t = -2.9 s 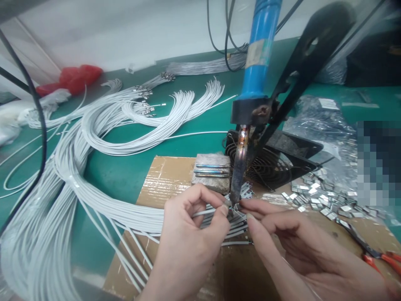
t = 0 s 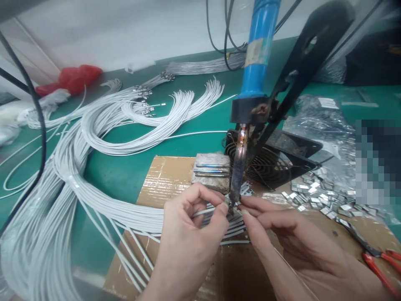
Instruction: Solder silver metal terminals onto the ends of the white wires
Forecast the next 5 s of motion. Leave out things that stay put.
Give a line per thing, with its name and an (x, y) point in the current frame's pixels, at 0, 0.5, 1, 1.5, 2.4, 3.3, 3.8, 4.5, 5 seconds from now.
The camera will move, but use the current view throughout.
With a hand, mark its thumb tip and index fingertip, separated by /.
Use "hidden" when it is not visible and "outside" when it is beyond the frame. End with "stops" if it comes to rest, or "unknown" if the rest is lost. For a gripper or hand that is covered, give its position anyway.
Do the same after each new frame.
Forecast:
white cable: (204, 212) (205, 216) (246, 292) hidden hidden hidden hidden hidden hidden
white cable: (234, 242) (234, 242) (234, 242) (233, 262) (232, 298) (228, 270) (217, 265) (221, 275) (240, 274)
thin solder wire: (282, 258) (287, 264) (397, 273) (386, 287) outside outside outside outside outside
silver metal terminal: (233, 207) (235, 209) outside hidden hidden hidden hidden hidden hidden
left hand: (233, 207)/(226, 211) (233, 213)/(228, 219) (235, 278)/(243, 294) (176, 280)/(174, 249) (212, 288)/(222, 295) (238, 264)/(238, 277) (232, 252)/(237, 271) (236, 266)/(239, 291) (233, 268)/(241, 294)
right hand: (245, 219)/(249, 229) (249, 222)/(254, 233) outside/(346, 238) unknown

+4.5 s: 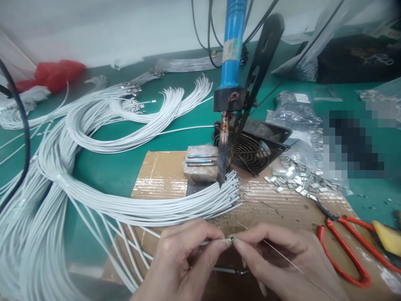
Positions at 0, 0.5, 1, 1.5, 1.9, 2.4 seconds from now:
white cable: (210, 242) (226, 239) (215, 228) (210, 226) (193, 238) (194, 238)
thin solder wire: (283, 257) (277, 261) (271, 265) (331, 222) (315, 255) (276, 241)
silver metal terminal: hidden hidden hidden (272, 185) (250, 215) (227, 228)
left hand: (224, 238)/(226, 258) (222, 240)/(228, 259) (226, 219)/(213, 236) (224, 222)/(212, 230) (226, 222)/(215, 228) (223, 225)/(216, 234)

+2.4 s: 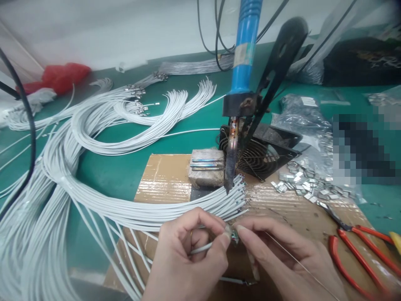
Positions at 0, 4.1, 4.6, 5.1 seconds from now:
white cable: (202, 248) (202, 206) stops
thin solder wire: (289, 253) hidden (274, 236) (274, 236)
silver metal terminal: (235, 237) (229, 199) stops
left hand: (231, 234)/(223, 243) (227, 198)/(219, 201) stops

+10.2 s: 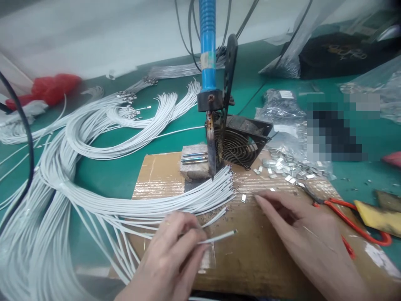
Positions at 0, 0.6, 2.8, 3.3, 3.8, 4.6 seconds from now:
white cable: (218, 238) (216, 225) (200, 248) (194, 235) stops
thin solder wire: hidden (293, 240) hidden hidden hidden (263, 230)
silver metal terminal: (244, 197) (241, 203) hidden hidden hidden (220, 219)
left hand: (197, 240)/(210, 244) (220, 221)/(217, 235) (220, 223)/(214, 248) (219, 215)/(210, 223) (219, 215)/(209, 223) (224, 221)/(213, 227)

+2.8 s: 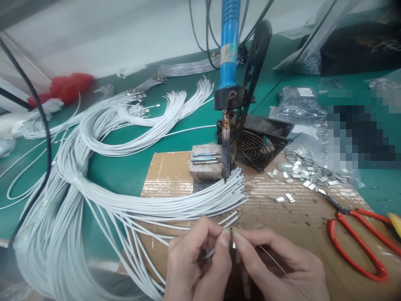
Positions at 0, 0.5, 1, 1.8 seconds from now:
white cable: (211, 253) (205, 238) stops
left hand: (233, 228)/(226, 254) (232, 220)/(222, 227) (232, 220)/(221, 228) (237, 226)/(226, 232)

